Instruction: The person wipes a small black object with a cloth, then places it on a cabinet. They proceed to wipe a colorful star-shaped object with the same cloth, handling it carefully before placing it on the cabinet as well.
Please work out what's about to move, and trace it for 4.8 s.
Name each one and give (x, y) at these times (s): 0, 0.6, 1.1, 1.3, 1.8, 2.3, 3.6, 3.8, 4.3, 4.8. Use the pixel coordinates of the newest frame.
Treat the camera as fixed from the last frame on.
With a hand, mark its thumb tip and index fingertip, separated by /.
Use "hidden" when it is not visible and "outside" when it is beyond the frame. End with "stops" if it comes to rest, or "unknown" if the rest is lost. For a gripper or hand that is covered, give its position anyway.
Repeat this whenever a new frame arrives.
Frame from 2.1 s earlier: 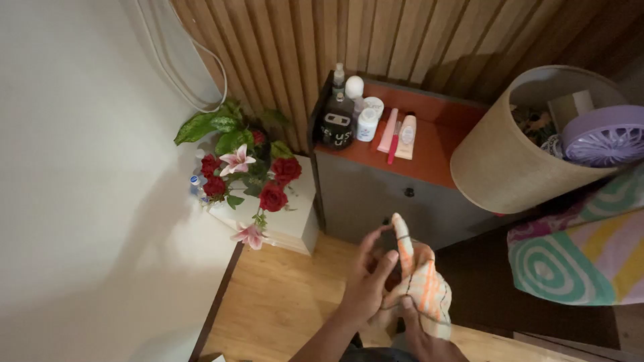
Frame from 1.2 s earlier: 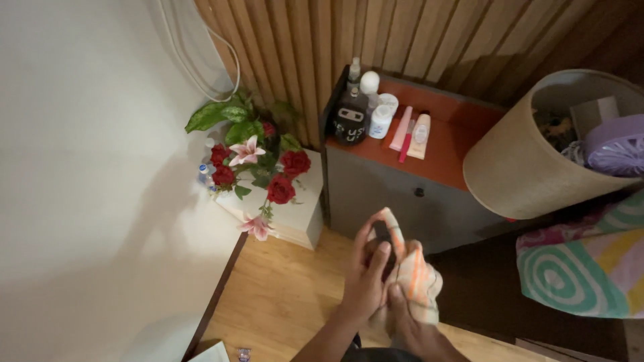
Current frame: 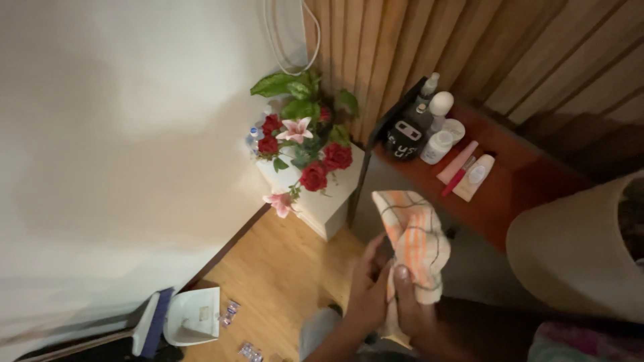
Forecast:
white and orange plaid cloth: (415, 241) (372, 218) (315, 194) (310, 176) (319, 190) (322, 200) (351, 229) (353, 229) (345, 217) (356, 198)
small black rectangular case: (384, 255) (342, 201) (294, 194) (288, 187) (302, 197) hidden hidden hidden hidden (331, 196)
left hand: (395, 266)/(392, 236) (351, 212)/(346, 186) (285, 184)/(297, 177) (289, 185)/(296, 170) (294, 180)/(309, 168) (293, 180)/(309, 169) (304, 192)/(324, 192) (302, 189)/(320, 188) (309, 186)/(325, 182) (325, 195)/(336, 184)
right hand: (401, 273)/(406, 246) (348, 228)/(355, 202) (294, 211)/(300, 193) (294, 200)/(297, 182) (308, 194)/(308, 169) (309, 199)/(312, 180) (321, 232)/(335, 220) (322, 239)/(334, 226) (329, 238)/(338, 220) (341, 206)/(349, 186)

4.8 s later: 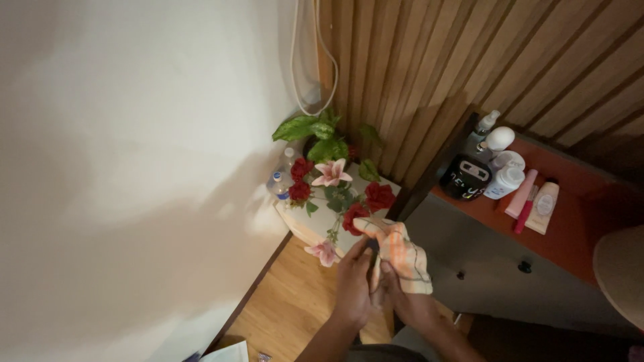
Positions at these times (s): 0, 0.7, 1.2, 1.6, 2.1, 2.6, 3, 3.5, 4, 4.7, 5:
white and orange plaid cloth: (401, 254) (408, 265) (433, 276) (437, 270) (419, 249) (408, 233) (406, 233) (431, 263) (482, 284) outside outside
small black rectangular case: (372, 253) (381, 267) (394, 266) (401, 273) (389, 262) (367, 236) (366, 244) (326, 262) (470, 221) (629, 259) (615, 262)
left hand: (368, 254)/(374, 238) (374, 253)/(380, 237) (385, 255)/(383, 250) (394, 264)/(391, 262) (393, 241)/(392, 230) (364, 226)/(368, 212) (371, 236)/(368, 222) (324, 254)/(327, 244) (474, 237)/(477, 205) (640, 274)/(643, 243) (621, 263)/(621, 235)
right hand: (387, 265)/(390, 241) (392, 269)/(400, 256) (415, 279)/(420, 271) (416, 277)/(427, 259) (409, 257)/(422, 236) (384, 255)/(398, 251) (383, 250)/(396, 237) (419, 278)/(429, 256) (464, 296)/(474, 280) (607, 306)/(619, 300) (621, 310)/outside

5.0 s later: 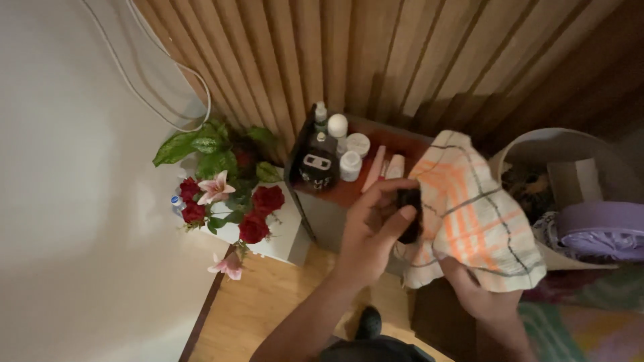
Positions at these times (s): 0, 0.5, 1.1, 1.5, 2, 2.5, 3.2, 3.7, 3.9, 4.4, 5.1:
white and orange plaid cloth: (468, 214) (443, 226) (427, 292) (406, 263) (397, 244) (385, 230) (395, 226) (406, 217) (411, 214) (413, 208) (408, 204)
small black rectangular case: (409, 215) (367, 196) (364, 201) (387, 236) (385, 220) (378, 205) (386, 195) (391, 176) (384, 159) (374, 151) (369, 149)
left hand: (410, 215)/(414, 187) (369, 192)/(369, 169) (365, 197)/(365, 175) (382, 221)/(383, 196) (377, 232)/(376, 214) (373, 216)/(366, 213) (387, 206)/(380, 204) (371, 207)/(369, 203) (360, 203)/(356, 197) (365, 200)/(358, 192) (364, 198)/(356, 192)
right hand: (445, 253)/(460, 234) (450, 262)/(456, 227) (426, 270)/(434, 295) (384, 264)/(394, 212) (379, 248)/(393, 199) (366, 230)/(385, 188) (386, 221)/(403, 188) (387, 193)/(399, 172) (375, 173)/(389, 155) (363, 163)/(378, 149) (361, 163)/(373, 145)

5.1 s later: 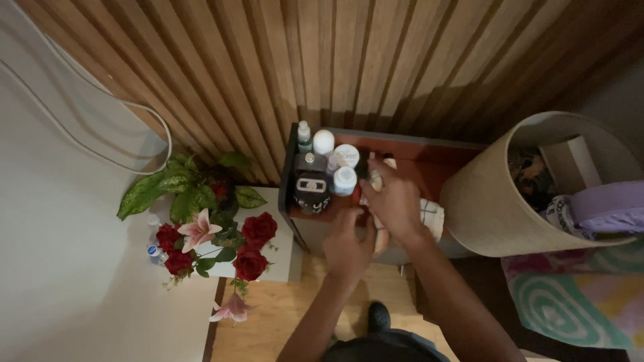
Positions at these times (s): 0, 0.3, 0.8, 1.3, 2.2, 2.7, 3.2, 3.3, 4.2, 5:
white and orange plaid cloth: (421, 216) (400, 225) (422, 301) (496, 335) outside outside outside outside outside outside
small black rectangular case: (363, 164) (385, 169) stops
left hand: (372, 219)/(363, 214) (385, 247)/(379, 232) (426, 318)/(408, 267) (489, 352)/(485, 340) outside outside outside outside outside outside
right hand: (362, 183)/(369, 161) (408, 205)/(413, 179) (428, 302)/(424, 281) (498, 343)/(502, 312) outside outside outside outside outside outside

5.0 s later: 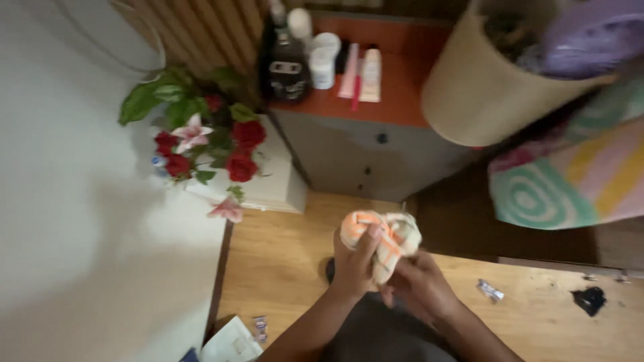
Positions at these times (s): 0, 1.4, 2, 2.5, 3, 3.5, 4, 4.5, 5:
white and orange plaid cloth: (382, 239) (440, 230) (451, 239) (379, 205) (367, 197) (370, 189) (380, 187) (380, 186) (366, 195)
red lip tint tube with pink cap: hidden (439, 243) (483, 241) (406, 201) (387, 189) (395, 180) (401, 175) (402, 175) (385, 183)
left hand: (374, 231)/(382, 231) (401, 225)/(444, 232) (458, 239)/(458, 227) (375, 185)/(392, 187) (374, 202)/(379, 181) (374, 178)/(384, 174) (390, 182)/(392, 171) (389, 199)/(389, 172) (375, 204)/(375, 178)
right hand: (395, 261)/(382, 260) (466, 253)/(444, 263) (485, 236)/(478, 243) (413, 216)/(411, 198) (404, 194)/(400, 198) (405, 197)/(409, 184) (412, 180)/(406, 188) (410, 191)/(407, 177) (398, 201)/(397, 184)

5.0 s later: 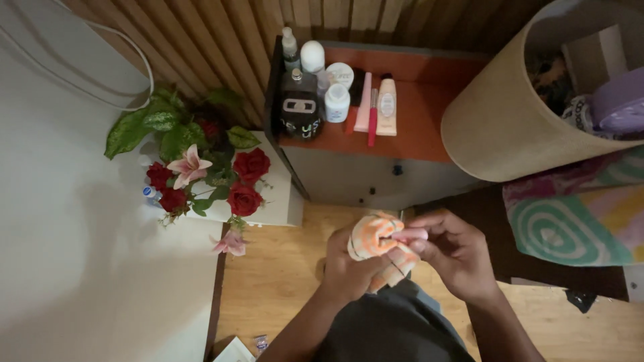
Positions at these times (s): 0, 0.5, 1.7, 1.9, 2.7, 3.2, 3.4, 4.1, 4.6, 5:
white and orange plaid cloth: (380, 245) (386, 249) (421, 246) (412, 250) (398, 256) (407, 254) (417, 253) (417, 258) (385, 239) (373, 233)
red lip tint tube with pink cap: (402, 235) (406, 238) (448, 222) (454, 214) (419, 242) (431, 240) (440, 239) (433, 237) (410, 224) (401, 226)
left hand: (391, 255)/(389, 226) (391, 259)/(394, 230) (427, 255)/(432, 230) (417, 256)/(421, 240) (402, 269)/(406, 233) (415, 256)/(417, 235) (426, 254)/(428, 236) (428, 260)/(424, 237) (393, 238)/(396, 220) (382, 227)/(389, 216)
right hand: (412, 247)/(411, 228) (424, 234)/(417, 238) (446, 234)/(440, 223) (467, 218)/(456, 210) (424, 249)/(422, 243) (434, 247)/(432, 244) (448, 251)/(441, 223) (443, 227)/(444, 240) (416, 244)/(412, 214) (406, 247)/(406, 221)

